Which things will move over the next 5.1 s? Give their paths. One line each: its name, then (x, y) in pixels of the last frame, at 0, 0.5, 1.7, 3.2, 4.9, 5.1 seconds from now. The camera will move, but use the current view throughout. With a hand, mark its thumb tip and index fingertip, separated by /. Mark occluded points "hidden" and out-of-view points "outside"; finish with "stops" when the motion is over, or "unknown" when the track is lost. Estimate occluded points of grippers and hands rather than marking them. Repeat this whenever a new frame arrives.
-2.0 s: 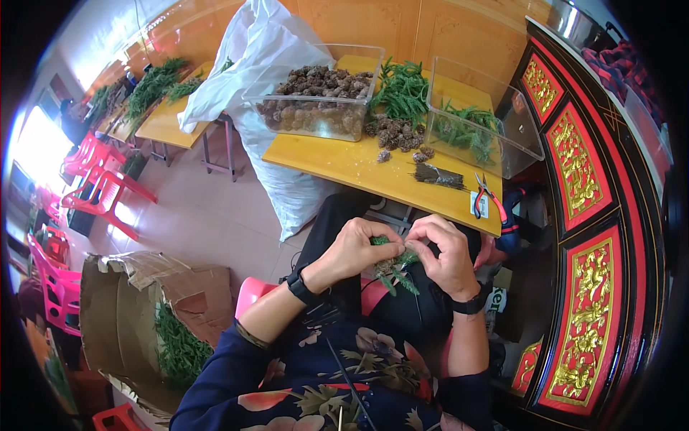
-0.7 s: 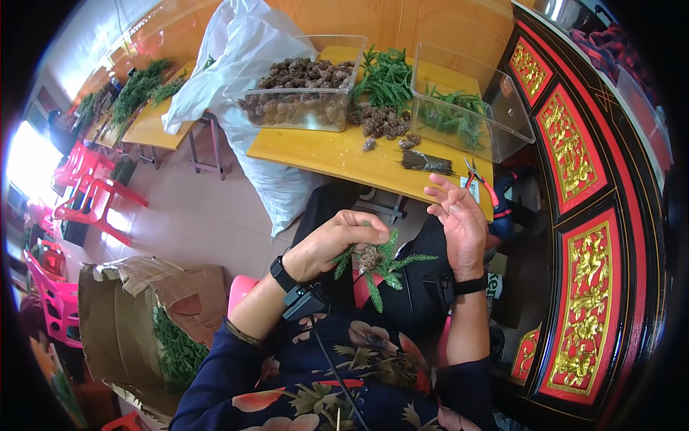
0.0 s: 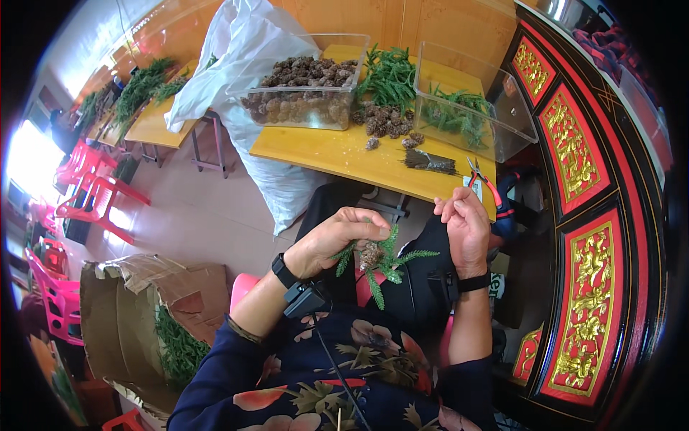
right hand: (460, 202)/(452, 195) (466, 200)/(458, 191) (478, 199)/(470, 185) (475, 208)/(476, 204) stops

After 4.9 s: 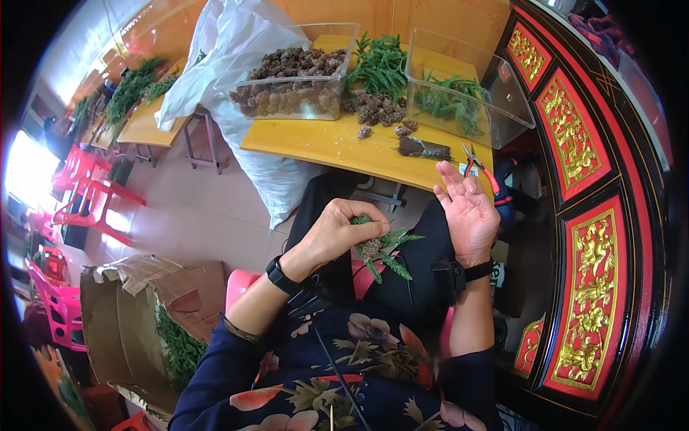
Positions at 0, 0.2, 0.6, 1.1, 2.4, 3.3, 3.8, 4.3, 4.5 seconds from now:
green pine sprig bunch with pine cone: (379, 249) (379, 249) (378, 247) (379, 246) (359, 254) (366, 262) (371, 244) (373, 254) (381, 248)
left hand: (383, 231)/(385, 231) (383, 231)/(385, 229) (382, 228)/(384, 227) (383, 228)/(385, 227) (367, 230)/(369, 232) (377, 233)/(383, 238) (381, 227)/(381, 227) (382, 224)/(388, 227) (387, 226)/(390, 228)
right hand: (472, 194)/(471, 193) (470, 196)/(469, 193) (471, 196)/(470, 194) (472, 193)/(468, 191) (378, 231)/(375, 218) (398, 234)/(398, 223) (396, 226)/(397, 214) (405, 225)/(404, 217) (402, 224)/(404, 216)

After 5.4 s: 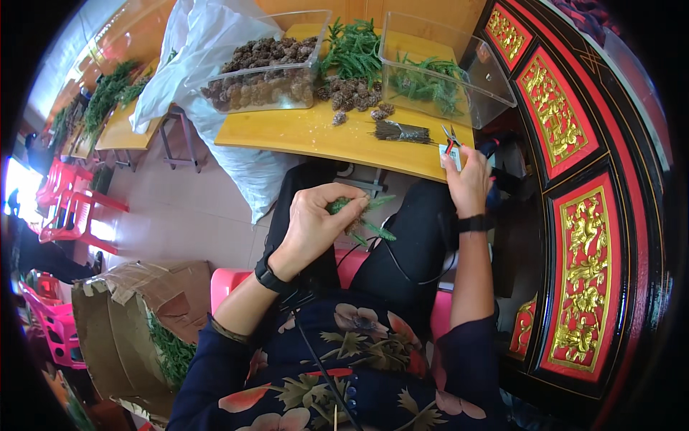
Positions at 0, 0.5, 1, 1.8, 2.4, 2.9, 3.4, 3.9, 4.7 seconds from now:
green pine sprig bunch with pine cone: (356, 218) (356, 219) (340, 221) (347, 234) (331, 213) (336, 200) (337, 201) (333, 203) (335, 207)
red and black pliers: (453, 145) (453, 147) (438, 164) (390, 207) (393, 192) (365, 208) (369, 201) (370, 206) (372, 208)
left hand: (361, 208)/(360, 204) (357, 196)/(359, 192) (343, 198)/(346, 192) (355, 213)/(358, 210) (333, 198)/(337, 196) (327, 188)/(323, 187) (337, 189)/(338, 185) stops
right hand: (445, 158)/(465, 149) (450, 168)/(470, 154) (421, 168)/(427, 166) (387, 212)/(384, 199) (390, 200)/(394, 195) (363, 220)/(370, 217) (368, 212)/(374, 213) (372, 215)/(380, 216) (371, 216)/(379, 217)

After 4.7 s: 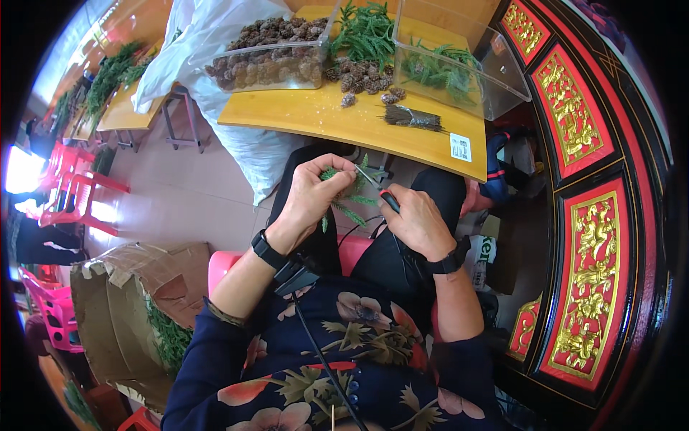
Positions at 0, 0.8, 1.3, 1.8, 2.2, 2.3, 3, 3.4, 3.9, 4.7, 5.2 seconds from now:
green pine sprig bunch with pine cone: (347, 191) (329, 189) (332, 174) (341, 176) (344, 176) (345, 176) (341, 175) (340, 167) (339, 179) (343, 170) (343, 179)
red and black pliers: (384, 194) (338, 168) (355, 172) (371, 177) (377, 179) (377, 179) (375, 177) (368, 181) (376, 179) (380, 180) (384, 182)
left hand: (352, 173)/(355, 171) (322, 167)/(328, 168) (324, 159)/(327, 155) (342, 162)/(345, 157) (348, 162)/(350, 157) (348, 163)/(350, 158) (346, 164)/(348, 158) (344, 165)/(340, 156) (350, 168)/(347, 158) (354, 164)/(354, 157) (353, 168)/(354, 160)
right hand: (384, 203)/(392, 204) (376, 158)/(373, 141) (369, 192)/(371, 183) (381, 200)/(379, 188) (385, 202)/(382, 187) (386, 202)/(384, 187) (388, 195)/(392, 188) (374, 194)/(383, 192) (375, 192)/(384, 186) (376, 194)/(387, 188) (380, 193)/(392, 188)

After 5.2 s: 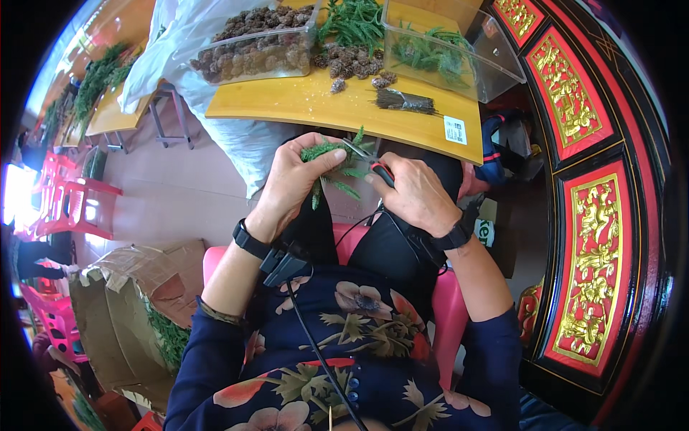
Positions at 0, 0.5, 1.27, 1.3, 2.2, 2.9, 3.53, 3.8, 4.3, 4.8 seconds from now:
green pine sprig bunch with pine cone: (334, 166) (336, 166) (339, 174) (339, 173) (380, 77) (448, 69) hidden hidden hidden hidden
red and black pliers: (377, 166) (377, 171) (379, 176) (379, 176) (432, 119) (466, 121) (451, 115) stops
left hand: (343, 152)/(344, 145) (348, 157)/(346, 151) (346, 153)/(347, 153) (346, 153)/(348, 153) (334, 136)/(326, 113) (228, 105)/(235, 93) (228, 85)/(235, 79) (214, 59)/(221, 51) (271, 59)/(277, 57) (376, 80)/(370, 79)
right hand: (373, 179)/(386, 173) (372, 181)/(382, 175) (372, 188)/(389, 184) (372, 189)/(389, 184) (432, 105)/(441, 108) (449, 115)/(466, 115) (416, 79)/(427, 63) (293, 169)/(289, 149) (343, 140)/(348, 140) (393, 122)/(396, 127)

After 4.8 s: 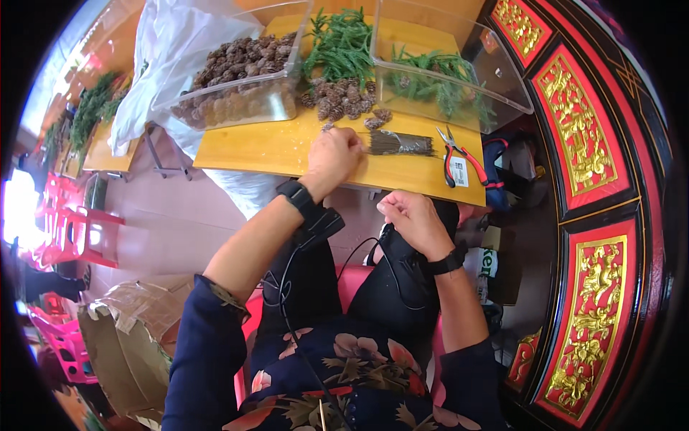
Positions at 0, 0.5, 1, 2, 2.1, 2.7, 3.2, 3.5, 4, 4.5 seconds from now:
small frosted pine cone: (328, 127) (327, 126) (326, 126) (342, 154) (351, 181) (350, 227) (339, 235) (331, 247) (328, 260) (337, 264)
thin dark wire: hidden (378, 149) (379, 121) (403, 182) (415, 274) (369, 323) (374, 328) (364, 341) (385, 345) (388, 338)
left hand: (363, 149)/(356, 147) (363, 141)/(355, 148) (354, 116)/(347, 124) (370, 179)/(367, 159) (377, 261)/(376, 223) (347, 320)/(347, 283) (345, 330)/(352, 298) (330, 330)/(348, 309) (349, 345)/(369, 324) (365, 346)/(378, 326)
right hand: (382, 208)/(386, 210) (404, 198)/(407, 199) (433, 185)/(438, 180) (451, 210)/(435, 195) (463, 278)/(443, 265) (392, 325)/(381, 322) (389, 332)/(393, 325) (379, 345)/(385, 346) (398, 346)/(401, 345) (402, 335)/(403, 336)

